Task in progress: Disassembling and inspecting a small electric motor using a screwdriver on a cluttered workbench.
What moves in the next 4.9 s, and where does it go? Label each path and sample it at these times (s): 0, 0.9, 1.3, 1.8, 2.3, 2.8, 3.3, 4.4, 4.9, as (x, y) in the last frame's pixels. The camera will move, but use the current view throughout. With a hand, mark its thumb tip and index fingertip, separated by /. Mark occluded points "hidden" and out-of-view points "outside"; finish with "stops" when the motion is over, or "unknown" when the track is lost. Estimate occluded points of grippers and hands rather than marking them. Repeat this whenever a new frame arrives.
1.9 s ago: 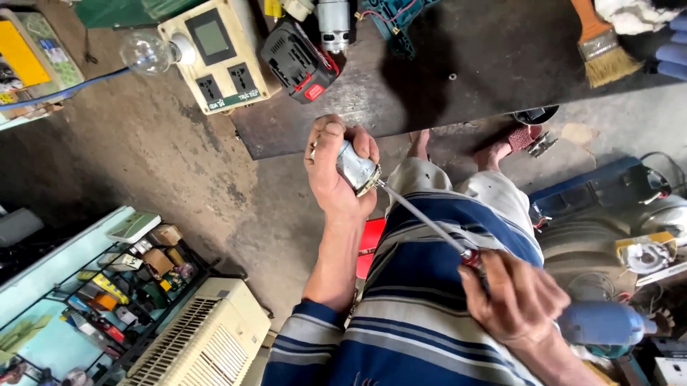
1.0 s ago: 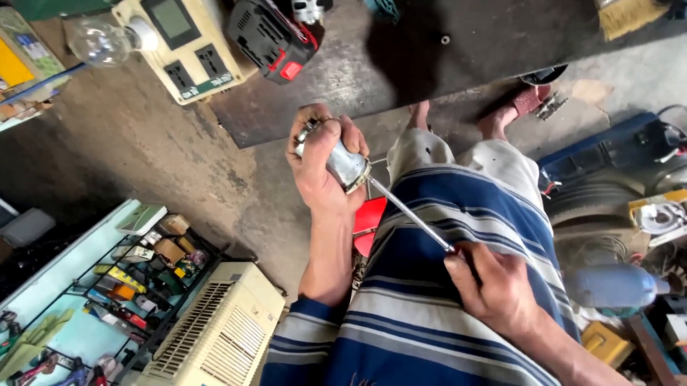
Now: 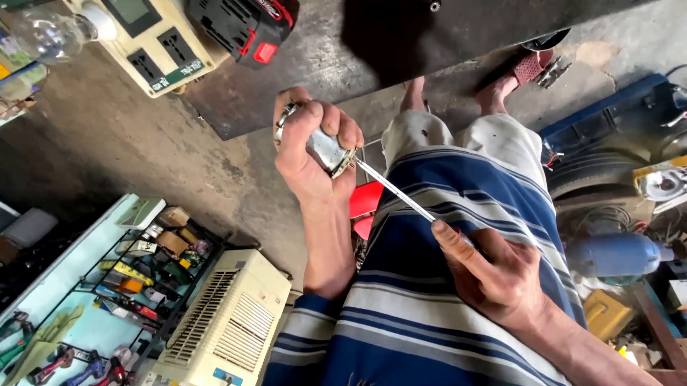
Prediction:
silver motor with cream end plate: (325, 149) (329, 141) (319, 107) (318, 132) (317, 134) (313, 140) (314, 145) (320, 131) (321, 149)
long screwdriver with red handle: (423, 213) (420, 206) (438, 206) (419, 210) (413, 212) (411, 221) (407, 219) (418, 216) (414, 220)
left hand: (315, 109)/(308, 105) (320, 102)/(314, 95) (280, 80)/(311, 79) (285, 90)/(300, 102) (281, 94)/(298, 105) (283, 104)/(291, 107) (292, 112)/(292, 109) (284, 84)/(301, 96) (303, 113)/(301, 115)
right hand: (457, 238)/(442, 225) (447, 240)/(441, 215) (457, 238)/(465, 209) (438, 235)/(447, 211) (436, 239)/(443, 217) (448, 234)/(428, 235) (435, 244)/(427, 224) (456, 239)/(430, 233) (446, 243)/(431, 234)

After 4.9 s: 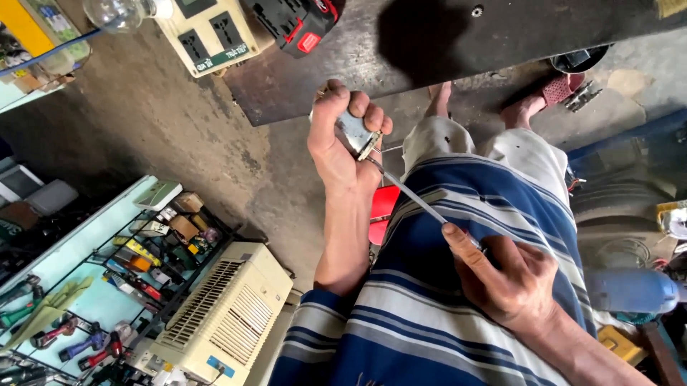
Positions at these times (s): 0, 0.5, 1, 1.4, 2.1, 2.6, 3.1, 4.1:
silver motor with cream end plate: (355, 133) (353, 134) (362, 113) (365, 126) (385, 118) (366, 113) (354, 128) (345, 140)
long screwdriver with red handle: (436, 214) (434, 213) (448, 205) (443, 219) (453, 218) (443, 205) (448, 204) (451, 211)
left hand: (343, 96)/(340, 99) (342, 95)/(339, 94) (333, 66)/(350, 76) (354, 85)/(356, 91) (377, 81)/(376, 83) (351, 75)/(360, 84) (333, 86)/(347, 95) (325, 100)/(336, 111)
right hand: (466, 241)/(452, 229) (462, 241)/(454, 224) (473, 237)/(464, 214) (458, 240)/(473, 223) (464, 237)/(482, 240) (460, 238)/(478, 235) (463, 231)/(478, 218) (454, 233)/(483, 214)

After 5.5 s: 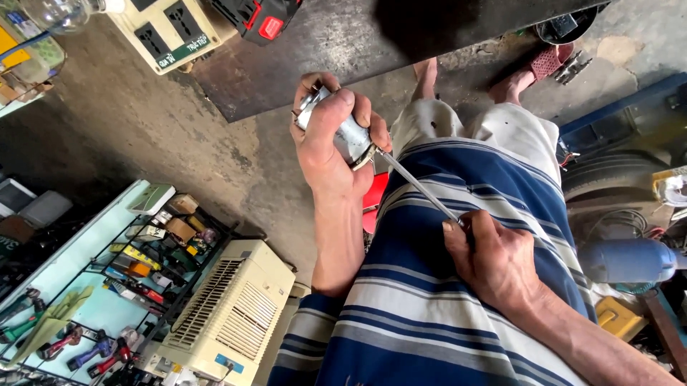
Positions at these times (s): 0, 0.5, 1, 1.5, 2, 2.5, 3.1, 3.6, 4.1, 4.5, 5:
silver motor with cream end plate: (346, 134) (350, 133) (350, 137) (339, 107) (397, 157) (346, 48) (335, 34) (358, 12) (358, 17) (358, 22) (352, 12)
long screwdriver with red handle: (442, 208) (448, 203) (442, 207) (500, 136) (473, 95) outside (681, 77) hidden hidden hidden hidden
left hand: (347, 98)/(333, 93) (352, 98)/(341, 92) (355, 101)/(341, 94) (294, 89)/(308, 76) (401, 177)/(386, 133) (348, 60)/(322, 48) (323, 47)/(316, 37) (375, 22)/(334, 14) outside outside outside
right hand: (448, 227)/(466, 230) (453, 223)/(477, 223) (447, 224)/(468, 226) (476, 199)/(503, 190) (426, 172)/(446, 201) outside/(565, 8) (680, 121)/outside unknown

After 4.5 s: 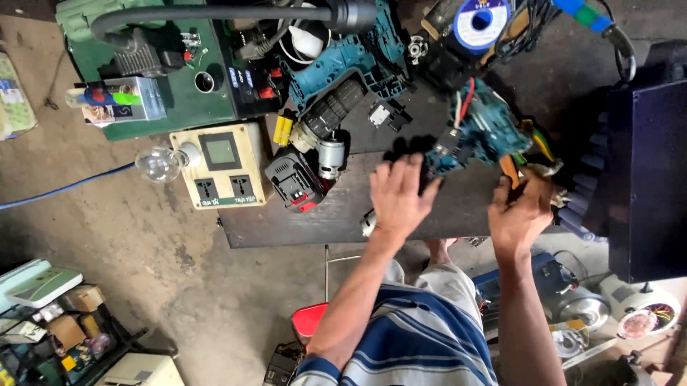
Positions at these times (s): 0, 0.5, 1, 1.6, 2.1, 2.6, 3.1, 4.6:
silver motor with cream end plate: (369, 223) (365, 214) (360, 206) (361, 207) (361, 206) (361, 206) (361, 206) (365, 226)
teal drill housing half with wires: (472, 139) (479, 153) (472, 168) stops
black plastic battery socket: (451, 66) (451, 66) (449, 68) (492, 87) hidden hidden hidden hidden
left hand: (438, 178)/(419, 154) (439, 215)/(409, 171) (380, 213)/(355, 198) (382, 210)/(355, 189) (381, 221)/(351, 197) (422, 212)/(416, 203) (419, 220)/(420, 208) (379, 234)/(356, 213)
right hand: (507, 178)/(524, 171) (492, 174)/(509, 171) (440, 108)/(443, 86) (480, 119)/(489, 114) (431, 101)/(426, 91) (448, 204)/(452, 205) (433, 220)/(441, 213) (436, 217)/(439, 213)

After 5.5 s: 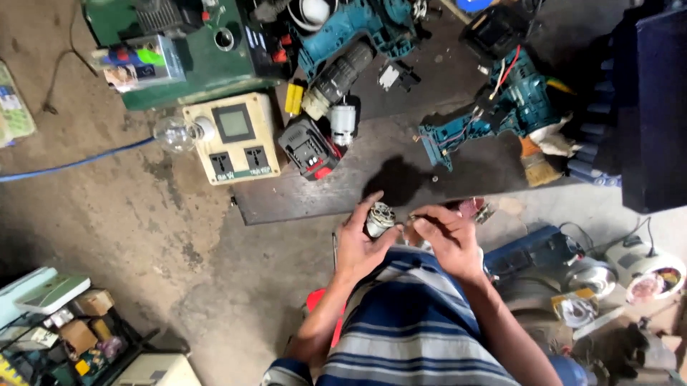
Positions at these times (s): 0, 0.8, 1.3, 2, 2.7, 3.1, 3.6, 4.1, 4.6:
silver motor with cream end plate: (380, 219) (360, 243) (343, 229) (310, 228) (308, 229) (306, 221) (286, 239) (299, 258) (298, 278)
drill gearbox with black chuck: (337, 79) (337, 79) (337, 79) (337, 79) (337, 82) (343, 97) (333, 174) (330, 210) (335, 226)
small metal pinion gear: (410, 219) (378, 234) (370, 217) (369, 171) stops
left hand: (402, 226)/(381, 191) (383, 248)/(360, 214) (364, 231)/(340, 203) (329, 227)/(311, 213) (329, 226)/(310, 212) (324, 221)/(302, 204) (317, 239)/(285, 211) (325, 259)/(293, 218) (326, 276)/(297, 239)
right hand: (412, 222)/(409, 217) (381, 239)/(378, 231) (372, 217)/(371, 211) (364, 101)/(342, 94) (342, 84)/(325, 72) (349, 91)/(337, 72) (338, 178)/(328, 149) (337, 210)/(321, 179) (329, 229)/(316, 200)

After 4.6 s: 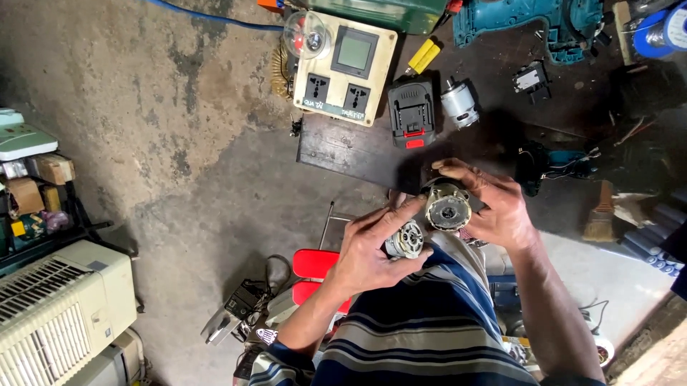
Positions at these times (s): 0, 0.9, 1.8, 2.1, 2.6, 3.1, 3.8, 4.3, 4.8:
silver motor with cream end plate: (404, 240) (391, 231) (393, 209) (388, 206) (388, 205) (393, 210) (391, 207) (391, 207) (396, 210)
drill gearbox with black chuck: (448, 205) (436, 196) (439, 196) (438, 203) (433, 212) (434, 220) stops
left hand: (428, 249)/(427, 202) (405, 238)/(404, 193) (405, 221)/(404, 185) (400, 218)/(399, 180) (398, 217)/(393, 179) (395, 225)/(398, 180) (400, 221)/(398, 177) (398, 220)/(399, 178) (394, 220)/(401, 181)
right hand: (440, 205)/(442, 172) (452, 194)/(440, 168) (468, 192)/(442, 165) (459, 194)/(440, 174) (460, 201)/(437, 189) (464, 212)/(438, 194) (459, 218)/(445, 202) (458, 221)/(447, 204) (460, 223)/(447, 202)

